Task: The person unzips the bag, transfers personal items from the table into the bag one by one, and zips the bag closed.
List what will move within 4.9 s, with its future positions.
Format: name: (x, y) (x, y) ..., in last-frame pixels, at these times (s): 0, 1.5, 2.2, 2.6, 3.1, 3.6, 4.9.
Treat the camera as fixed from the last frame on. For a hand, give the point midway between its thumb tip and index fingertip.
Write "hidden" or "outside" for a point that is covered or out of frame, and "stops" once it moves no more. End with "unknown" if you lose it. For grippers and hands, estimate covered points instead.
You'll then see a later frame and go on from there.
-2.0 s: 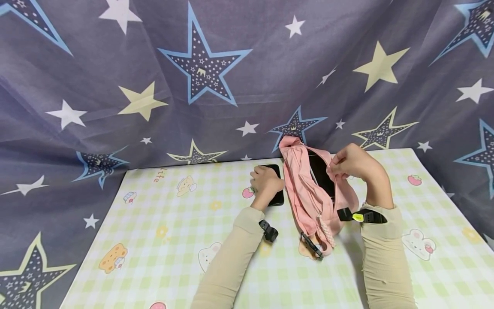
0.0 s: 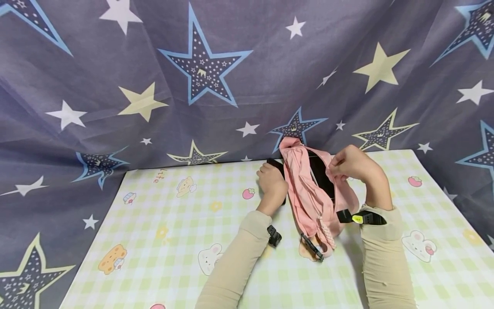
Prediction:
black smartphone: (276, 179) (268, 175) (271, 178) (267, 185) (265, 190) (265, 192) (274, 169)
left hand: (265, 173) (264, 167) (266, 166) (264, 172) (261, 176) (258, 178) (259, 162)

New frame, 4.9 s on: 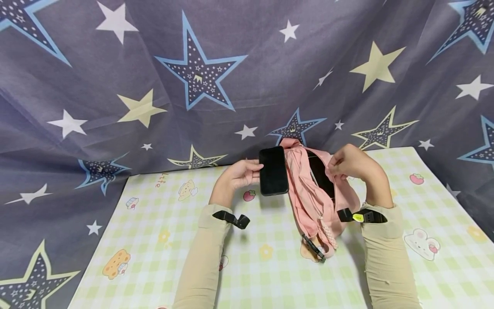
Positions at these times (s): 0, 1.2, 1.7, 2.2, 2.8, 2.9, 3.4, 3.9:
black smartphone: (273, 171) (289, 177) (300, 177) (309, 177) (311, 181) (310, 181) (315, 176) (318, 176)
left hand: (258, 164) (278, 168) (288, 170) (295, 171) (297, 178) (297, 180) (302, 177) (302, 179)

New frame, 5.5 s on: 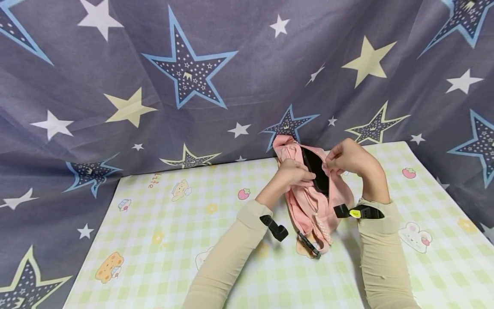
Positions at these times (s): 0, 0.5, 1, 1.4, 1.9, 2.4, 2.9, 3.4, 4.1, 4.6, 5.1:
pink waist bag: (314, 194) (314, 194) (312, 194) (311, 193) (310, 193) (311, 191) (311, 189) (310, 190) (304, 177) (287, 181) (286, 179)
left hand: (307, 175) (307, 178) (305, 180) (303, 180) (293, 195) (304, 214) (306, 216) (298, 217) (275, 196) (244, 175) (236, 179)
right hand: (318, 165) (318, 165) (317, 166) (315, 169) (312, 174) (302, 159) (291, 145) (290, 148) (313, 140) (316, 164) (324, 151)

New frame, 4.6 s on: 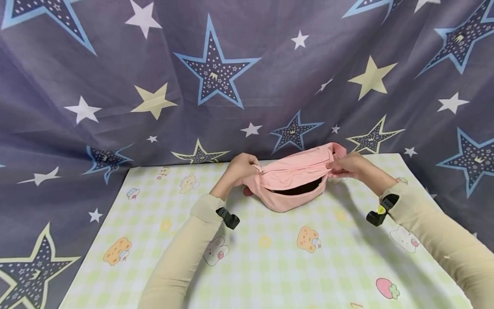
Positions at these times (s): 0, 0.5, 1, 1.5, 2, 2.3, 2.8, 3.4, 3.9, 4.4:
pink waist bag: (292, 179) (290, 179) (292, 179) (287, 177) (282, 175) (279, 171) stops
left hand: (253, 171) (244, 175) (249, 182) (243, 167) (235, 163) (234, 161) (233, 163) (274, 150) (318, 174) (321, 178)
right hand: (319, 166) (326, 155) (319, 156) (320, 165) (314, 164) (310, 161) stops

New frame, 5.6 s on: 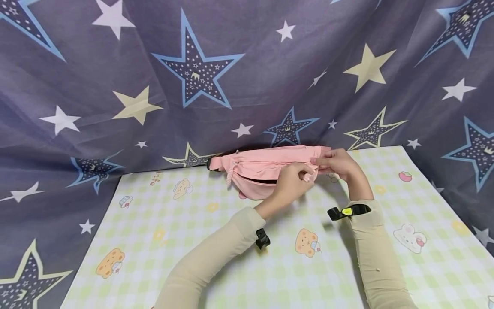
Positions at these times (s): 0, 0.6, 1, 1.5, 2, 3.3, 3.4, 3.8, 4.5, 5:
left hand: (306, 177) (295, 174) (290, 177) (281, 179) (267, 180) (232, 179) (230, 178) (222, 177) stops

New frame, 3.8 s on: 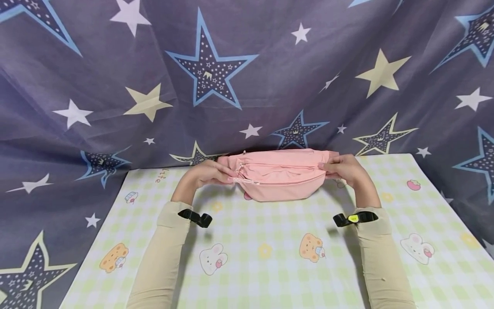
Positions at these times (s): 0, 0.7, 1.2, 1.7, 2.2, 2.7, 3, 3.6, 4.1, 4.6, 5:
left hand: (228, 178) (225, 180) (227, 177) (226, 175) (220, 169) (218, 166) (213, 166) (221, 177) (227, 176) (224, 167) (227, 166)

